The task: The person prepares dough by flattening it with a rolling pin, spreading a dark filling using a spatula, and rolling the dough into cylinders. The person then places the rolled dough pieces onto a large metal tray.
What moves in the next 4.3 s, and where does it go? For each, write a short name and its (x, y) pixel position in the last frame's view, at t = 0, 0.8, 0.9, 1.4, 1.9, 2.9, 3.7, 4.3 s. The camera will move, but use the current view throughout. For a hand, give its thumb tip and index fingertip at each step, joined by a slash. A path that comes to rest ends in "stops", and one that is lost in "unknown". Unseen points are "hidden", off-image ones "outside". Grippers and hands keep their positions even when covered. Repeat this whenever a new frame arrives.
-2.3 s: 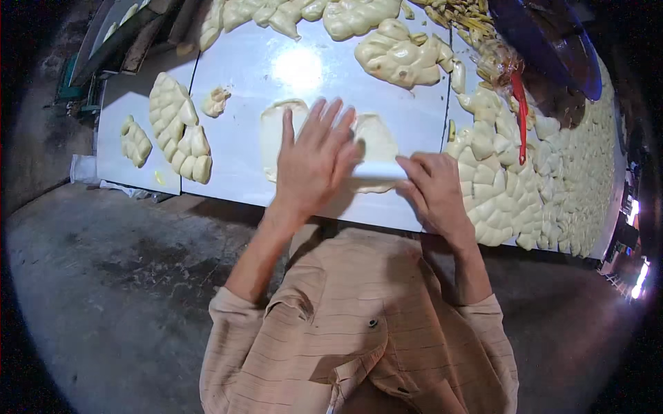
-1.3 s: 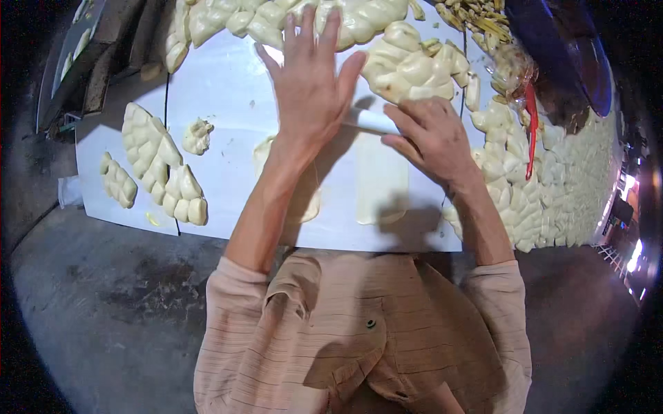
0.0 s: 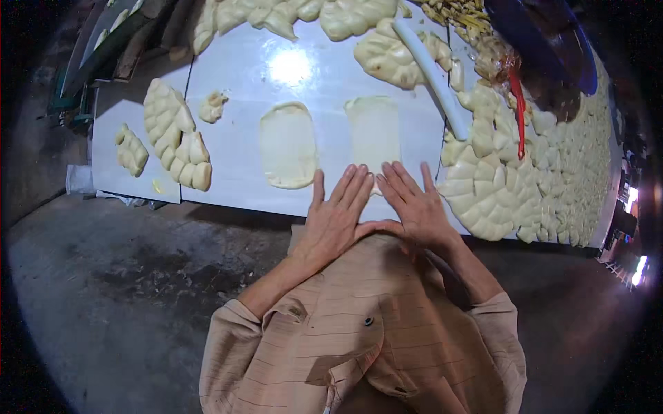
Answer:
red spatula: (519, 108) (519, 101) (526, 103) (557, 41) (536, 41) (542, 43) (437, 153) (424, 161)
left hand: (381, 222)/(368, 172) (374, 174)/(357, 124) (372, 154)/(348, 107) (295, 164)/(259, 140) (266, 189)/(240, 173) (273, 186)/(236, 173) (283, 180)/(239, 165) (288, 175)/(246, 157)
right hand: (376, 224)/(378, 175) (522, 111)/(521, 109) (531, 112)/(527, 107) (562, 42)/(561, 41) (533, 37)/(532, 37) (541, 40)/(538, 45) (451, 148)/(447, 137) (434, 174)/(433, 161)

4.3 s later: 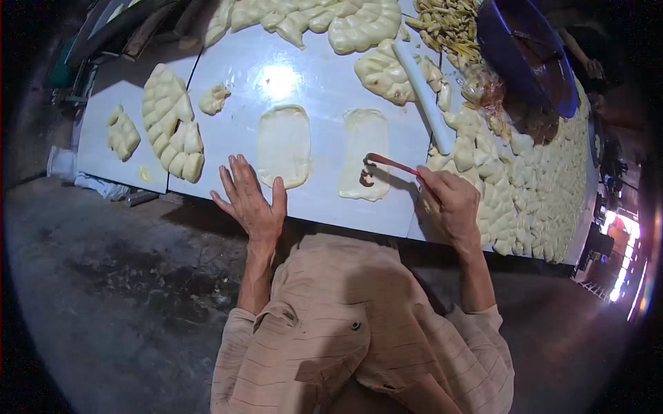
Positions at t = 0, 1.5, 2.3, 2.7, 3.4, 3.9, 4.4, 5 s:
red spatula: (410, 171) (529, 86) (537, 82) (483, 135) (406, 170) (417, 172) (544, 78) (524, 79)
left hand: (278, 178)/(239, 156) (259, 186)/(219, 169) (257, 186)/(220, 170) (272, 180)/(232, 161) (283, 183)/(246, 159) (286, 183)/(238, 159) (259, 187)/(224, 170) (245, 184)/(218, 168)
right hand: (419, 184)/(419, 172) (528, 80)/(523, 77) (539, 77)/(534, 79) (482, 134)/(475, 127) (408, 173)/(409, 162) (416, 169)/(418, 166) (547, 74)/(541, 74) (524, 72)/(522, 75)

